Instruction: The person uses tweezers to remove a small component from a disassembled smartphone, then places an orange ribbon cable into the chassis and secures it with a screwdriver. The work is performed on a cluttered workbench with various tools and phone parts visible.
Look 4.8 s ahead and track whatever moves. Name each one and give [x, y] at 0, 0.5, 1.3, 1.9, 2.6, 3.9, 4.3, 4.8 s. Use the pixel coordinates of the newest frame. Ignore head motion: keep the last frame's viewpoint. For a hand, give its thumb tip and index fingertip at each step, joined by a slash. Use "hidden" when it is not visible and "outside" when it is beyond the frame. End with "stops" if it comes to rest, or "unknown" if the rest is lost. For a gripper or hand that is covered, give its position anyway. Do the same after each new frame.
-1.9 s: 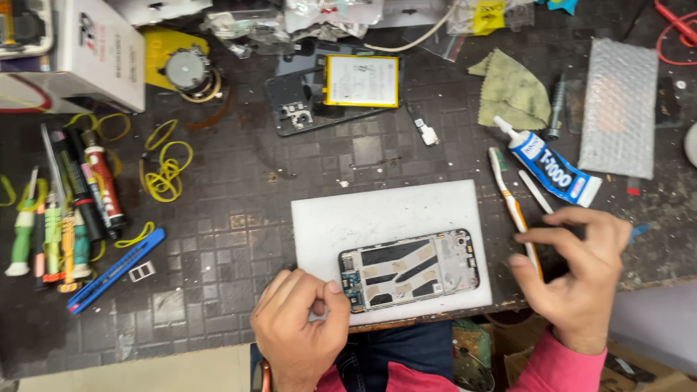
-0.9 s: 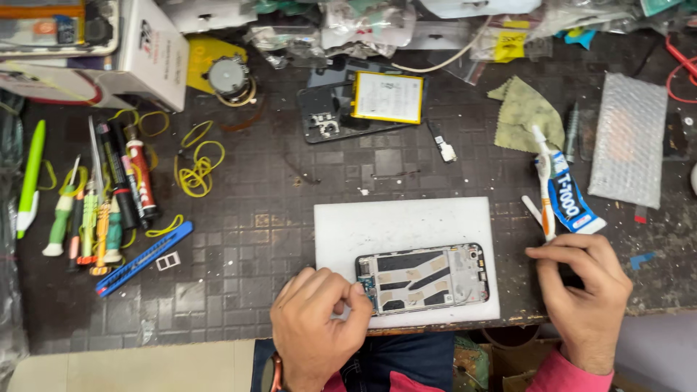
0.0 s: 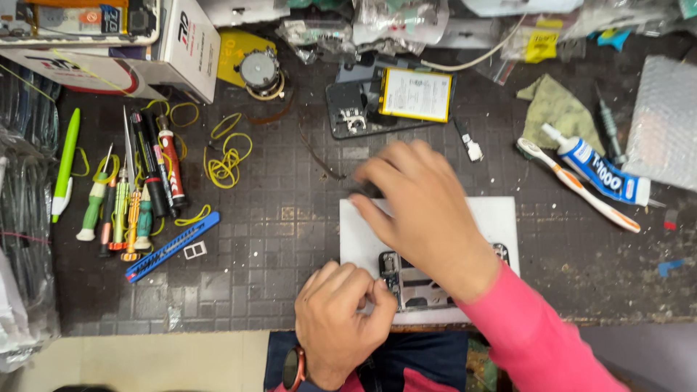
wide orange ribbon cable: [311, 152] [358, 213] [447, 326] [468, 345] [492, 366] [448, 292] stops
left hand: [379, 282]/[364, 302] [374, 278]/[363, 292] [430, 320]/[419, 303] outside/[419, 363] [433, 365]/[399, 338] [385, 289]/[387, 275] [382, 299]/[392, 289] [384, 317]/[399, 293]
right hand: [361, 204]/[370, 181] [401, 185]/[411, 179] [497, 338]/[516, 338] [504, 361]/[522, 348] [480, 369]/[484, 355] [450, 296]/[465, 279] [445, 300]/[462, 283] [444, 301]/[462, 285]

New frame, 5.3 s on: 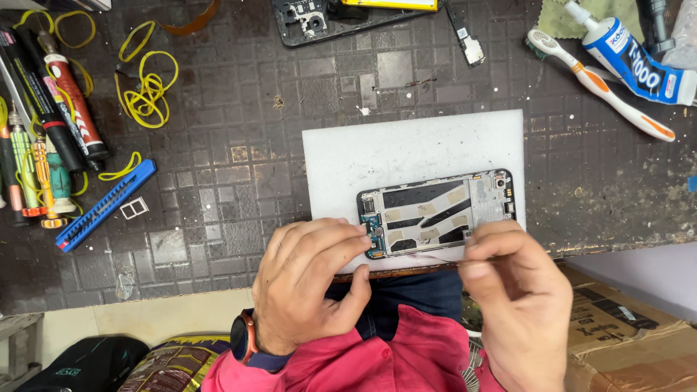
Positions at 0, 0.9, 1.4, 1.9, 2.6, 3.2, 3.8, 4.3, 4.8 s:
wide orange ribbon cable: [419, 267] [399, 240] [423, 235] [431, 234] [431, 236] [433, 243] [434, 248] [433, 236] [431, 214]
left hand: [361, 264]/[361, 240] [356, 261]/[368, 246] [364, 262]/[379, 248] [365, 262]/[382, 245] [367, 256]/[385, 249] [365, 255]/[385, 250] [368, 254]/[385, 251] [366, 260]/[379, 242] [365, 259]/[380, 225]
right hand: [469, 262]/[475, 254] [413, 240]/[410, 228] [414, 236]/[414, 225] [468, 227]/[473, 207] [472, 228]/[496, 199] [477, 240]/[489, 226] [478, 254]/[492, 241] [479, 243]/[492, 228] [478, 218]/[489, 201]

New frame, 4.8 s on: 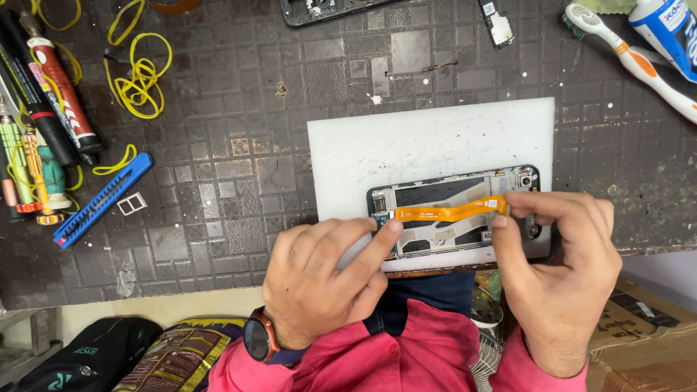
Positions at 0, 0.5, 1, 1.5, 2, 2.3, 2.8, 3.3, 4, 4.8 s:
wide orange ribbon cable: [449, 213] [448, 212] [447, 210] [446, 212] [443, 209] [474, 226] [446, 210] stops
left hand: [374, 259]/[392, 225] [377, 257]/[396, 220] [377, 257]/[395, 219] [377, 258]/[397, 220] [375, 257]/[393, 220] [364, 252]/[379, 214] [364, 253]/[376, 215] [375, 258]/[388, 220] stops
right hand: [501, 218]/[514, 201] [498, 210]/[511, 189] [497, 210]/[511, 185] [497, 209]/[508, 187] [504, 219]/[517, 220] [527, 227]/[545, 214] [505, 196]/[509, 178] stops

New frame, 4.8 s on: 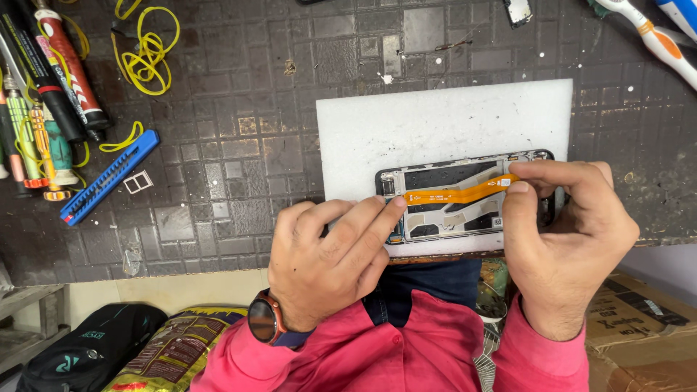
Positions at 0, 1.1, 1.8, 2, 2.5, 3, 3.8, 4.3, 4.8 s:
left hand: [382, 238]/[399, 201] [382, 238]/[418, 204] [382, 243]/[399, 203] [382, 241]/[399, 200] [379, 239]/[396, 200] [378, 240]/[395, 206] [230, 107]/[151, 20] outside outside
right hand: [518, 180]/[523, 163] [522, 183]/[519, 176] [483, 184]/[498, 180] [482, 186]/[500, 178] [492, 187]/[502, 180] [498, 183]/[504, 182] [499, 184]/[504, 187] [507, 184]/[516, 183] [519, 184]/[530, 185]

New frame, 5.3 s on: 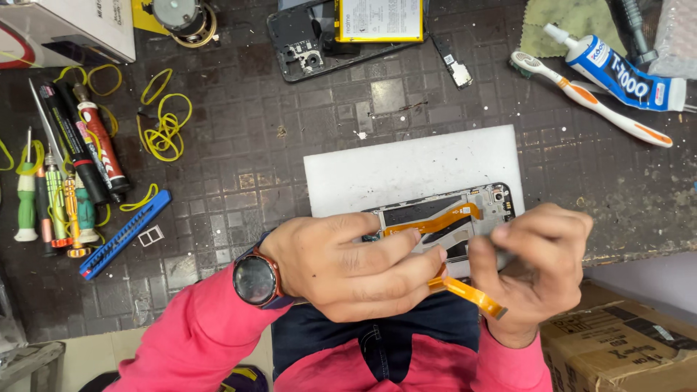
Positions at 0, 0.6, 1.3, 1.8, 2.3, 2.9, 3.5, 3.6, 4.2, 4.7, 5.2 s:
curved orange ribbon cable: [463, 290] [451, 288] [481, 236] [471, 246] [460, 251] [494, 253] [489, 257] [487, 256] [451, 244] [441, 246] [431, 248]
left hand: [409, 272]/[427, 271] [416, 281]/[434, 280] [374, 217]/[370, 236] [419, 254]/[422, 228] [416, 250]/[407, 237] [400, 232]/[390, 215] [431, 282]/[418, 267] [424, 283]/[411, 270] [365, 276]/[366, 256] [366, 278]/[372, 252] [366, 279]/[373, 252]
right hand: [467, 233]/[499, 230] [441, 257]/[450, 245] [460, 231]/[481, 224] [442, 244]/[459, 231] [449, 268]/[464, 246] [454, 255]/[449, 233] [434, 277]/[447, 249] [430, 279]/[444, 254] [422, 259]/[430, 241] [410, 264]/[405, 247] [401, 257]/[398, 246]

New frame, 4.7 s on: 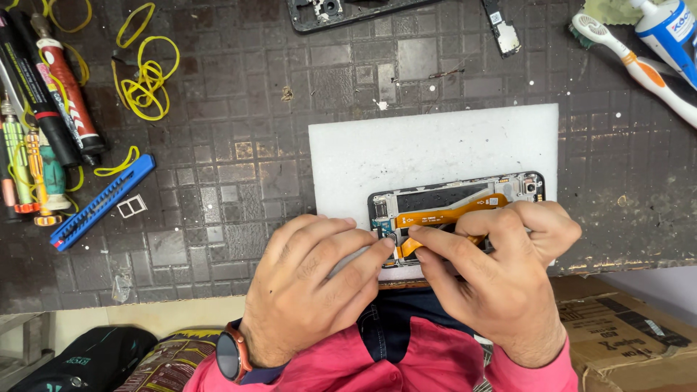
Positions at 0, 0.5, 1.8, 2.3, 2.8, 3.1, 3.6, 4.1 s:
curved orange ribbon cable: [463, 240] [454, 242] [446, 242] [446, 244] [445, 247] [447, 245] [445, 241] [450, 246]
left hand: [374, 268]/[385, 242] [374, 268]/[386, 241] [378, 277]/[385, 257] [377, 279]/[386, 250] [377, 272]/[392, 259] [381, 272]/[394, 254] stops
right hand: [424, 254]/[422, 238] [416, 247]/[416, 237] [416, 249]/[417, 240] [421, 252]/[421, 241] [421, 253]/[420, 243] [418, 251]/[417, 242] [420, 251]/[421, 236] [445, 254]/[447, 233]

